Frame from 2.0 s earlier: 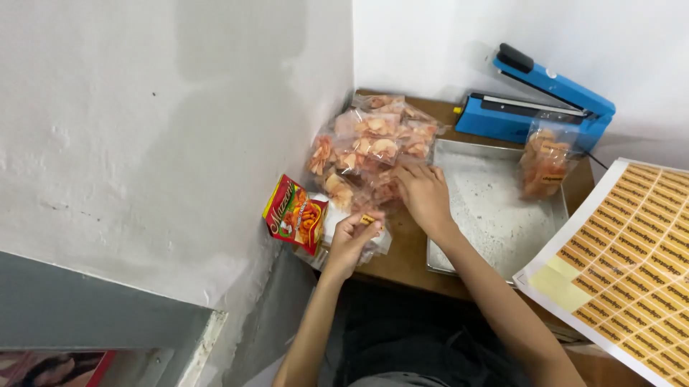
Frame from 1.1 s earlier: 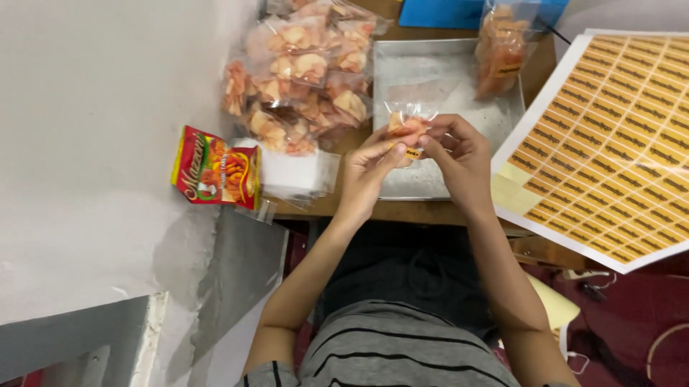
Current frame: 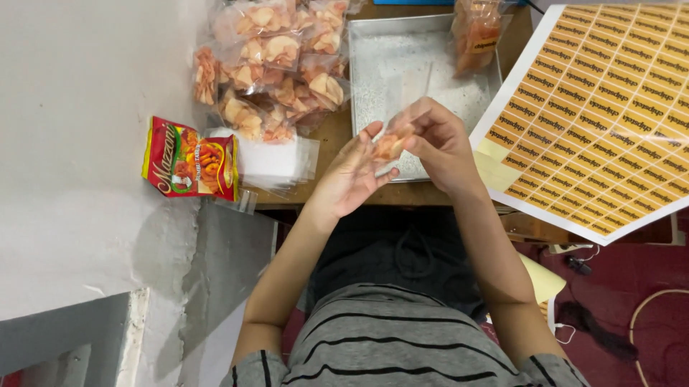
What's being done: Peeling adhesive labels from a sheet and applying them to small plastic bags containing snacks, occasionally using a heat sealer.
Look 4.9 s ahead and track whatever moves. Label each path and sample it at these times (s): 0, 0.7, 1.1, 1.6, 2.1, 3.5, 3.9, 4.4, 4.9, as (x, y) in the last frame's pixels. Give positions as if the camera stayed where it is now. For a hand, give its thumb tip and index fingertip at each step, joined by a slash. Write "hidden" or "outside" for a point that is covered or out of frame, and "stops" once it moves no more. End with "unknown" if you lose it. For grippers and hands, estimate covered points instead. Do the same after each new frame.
small clear bag of chips: (396, 140) (417, 156) (418, 157) (416, 162) (413, 151) (403, 122) (403, 127) (403, 132) (394, 132)
orange chipstela label: (391, 157) (394, 167) (395, 169) (394, 175) (391, 164) (387, 130) (391, 132) (411, 125) (458, 122)
left hand: (364, 133)/(381, 126) (386, 165)/(392, 153) (386, 169)/(390, 158) (389, 178)/(390, 172) (386, 170)/(388, 165) (404, 132)/(391, 111) (407, 135)/(365, 85) (414, 150)/(343, 83) (405, 148)/(400, 107)
right hand: (401, 138)/(398, 128) (423, 157)/(424, 137) (425, 156)/(428, 139) (423, 160)/(426, 142) (423, 147)/(424, 133) (409, 124)/(401, 120) (408, 129)/(408, 125) (418, 118)/(417, 124) (464, 110)/(459, 116)

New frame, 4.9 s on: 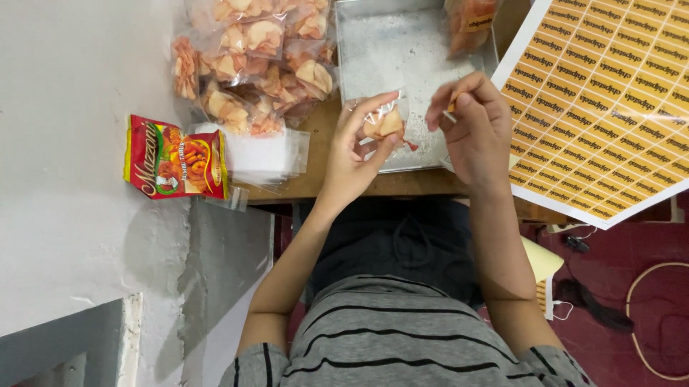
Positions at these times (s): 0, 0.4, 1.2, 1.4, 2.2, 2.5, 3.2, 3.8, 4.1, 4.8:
small clear bag of chips: (383, 120) (387, 125) (393, 125) (394, 123) (393, 118) (395, 117) (399, 123) (394, 139) (399, 137) (408, 131)
orange chipstela label: (451, 108) (411, 130) (397, 134) (398, 132) (395, 129) (395, 125) (398, 125) (394, 143) (401, 148) (404, 141)
left hand: (396, 137)/(389, 93) (403, 144)/(398, 89) (411, 150)/(414, 97) (410, 148)/(412, 95) (395, 134)/(410, 100) (391, 128)/(411, 97) (395, 130)/(412, 95) (413, 154)/(411, 103) (421, 163)/(422, 105) (421, 153)/(398, 80)
right hand: (457, 95)/(452, 101) (413, 127)/(421, 123) (403, 137)/(416, 133) (403, 134)/(417, 131) (399, 133)/(418, 131) (403, 130)/(418, 128) (410, 117)/(439, 95) (414, 142)/(419, 103) (411, 141)/(417, 109) (417, 138)/(424, 112)

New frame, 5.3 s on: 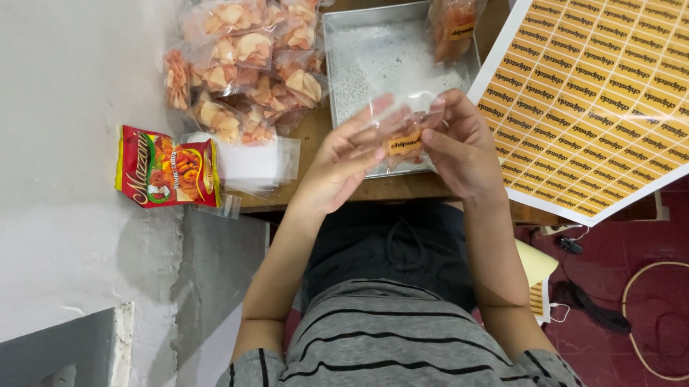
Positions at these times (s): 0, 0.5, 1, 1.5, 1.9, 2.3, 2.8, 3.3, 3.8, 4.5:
small clear bag of chips: (405, 134) (406, 125) (402, 128) (402, 122) (401, 113) (394, 117) (393, 125) (398, 116) (389, 127) (394, 137)
orange chipstela label: (405, 143) (405, 137) (402, 138) (401, 133) (400, 120) (395, 123) (392, 128) (397, 125) (388, 133) (392, 138)
left hand: (387, 154)/(389, 101) (382, 143)/(361, 149) (386, 144)/(366, 148) (380, 135)/(359, 144) (360, 114)/(366, 103) (369, 128)/(362, 80) (374, 125)/(382, 96) (373, 138)/(371, 87) (373, 133)/(385, 108) (371, 131)/(388, 110)
right hand: (423, 132)/(431, 109) (421, 130)/(436, 109) (417, 131)/(432, 110) (417, 125)/(430, 104) (417, 112)/(430, 94) (413, 113)/(426, 90) (408, 124)/(410, 88) (403, 123)/(410, 116) (395, 138)/(395, 117) (405, 131)/(394, 108)

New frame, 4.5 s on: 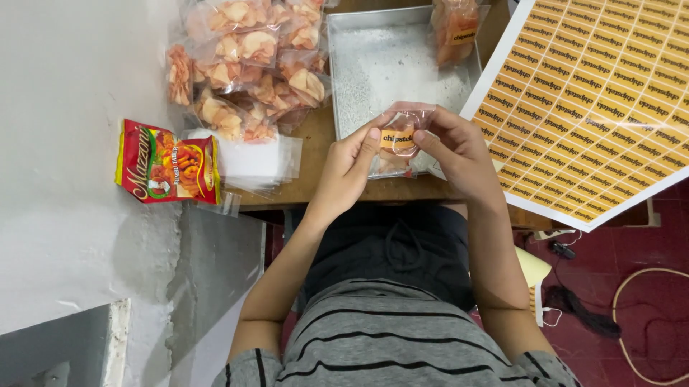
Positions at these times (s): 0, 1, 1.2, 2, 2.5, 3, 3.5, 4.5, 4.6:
orange chipstela label: (397, 139) (398, 144) (395, 144) (397, 147) (401, 152) (396, 154) (393, 148) stops
left hand: (377, 131)/(394, 111) (391, 152)/(390, 115) (393, 149)/(393, 112) (401, 152)/(403, 123) (388, 145)/(406, 134) (383, 141)/(399, 133) (379, 138)/(394, 121) (396, 151)/(393, 112) (396, 154)/(396, 114)
right hand: (411, 132)/(400, 109) (401, 152)/(393, 111) (403, 151)/(393, 120) (396, 152)/(388, 125) (401, 160)/(395, 129) (407, 149)/(389, 128) (408, 145)/(401, 112) (398, 150)/(397, 121) (389, 160)/(398, 118)

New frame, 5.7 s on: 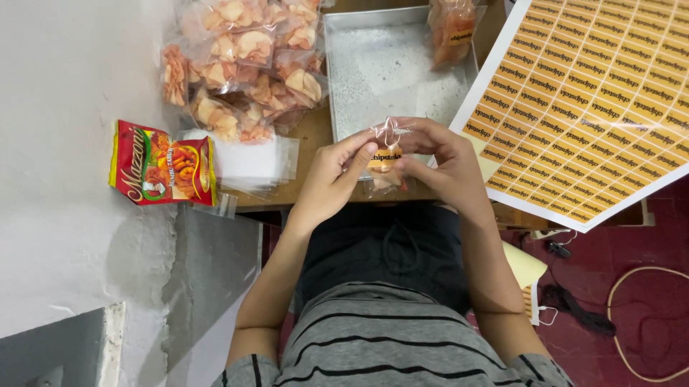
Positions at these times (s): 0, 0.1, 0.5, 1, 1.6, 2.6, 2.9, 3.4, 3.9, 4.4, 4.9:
small clear bag of chips: (385, 157) (386, 156) (385, 153) (381, 151) (383, 149) (395, 143) (413, 139) (417, 105) (415, 7) outside outside
orange chipstela label: (385, 157) (385, 158) (383, 158) (384, 159) (381, 158) (397, 147) (413, 141) (419, 111) (417, 14) outside outside
left hand: (369, 147)/(381, 131) (372, 144)/(386, 129) (391, 166)/(392, 130) (382, 161)/(388, 135) (392, 169)/(393, 138) (400, 145)/(405, 119) (417, 140)/(424, 113) (422, 125)/(423, 75) (421, 23)/(410, 11) (413, 14)/outside (408, 9)/outside
right hand: (389, 164)/(392, 121) (387, 160)/(390, 122) (396, 153)/(399, 123) (389, 168)/(392, 126) (396, 164)/(399, 121) (415, 138)/(413, 99) (421, 145)/(447, 83) (425, 117)/(453, 57) (459, 11)/outside (439, 2)/outside outside

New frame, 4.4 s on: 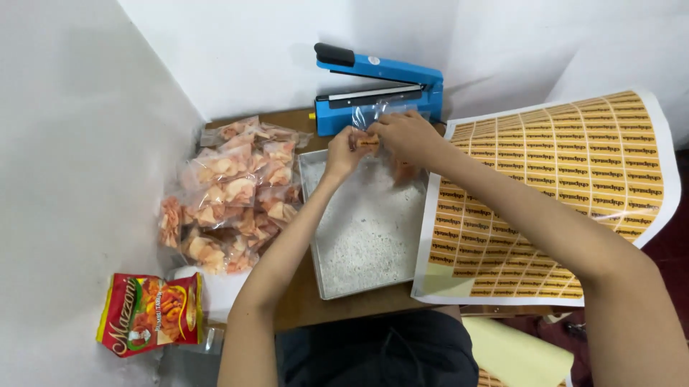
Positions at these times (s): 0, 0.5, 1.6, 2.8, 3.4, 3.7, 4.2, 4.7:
small clear bag of chips: (367, 138) (364, 135) (371, 135) hidden hidden hidden hidden (381, 169)
large sheet of orange labels: (544, 199) (544, 199) (544, 199) (526, 222) (529, 226) (529, 230) (528, 228) (521, 224)
left hand: (371, 149)/(366, 135) (367, 145)/(363, 129) (372, 155)/(360, 134) (438, 278)/(421, 224) (445, 267)/(433, 230) (454, 289)/(442, 243) (462, 291)/(449, 252) (462, 290)/(451, 253)
right hand: (386, 145)/(369, 132) (383, 138)/(371, 128) (403, 141)/(387, 129) (455, 258)/(452, 244) (455, 275)/(459, 265) (455, 280)/(459, 269) (459, 285)/(469, 276) (465, 280)/(469, 280)

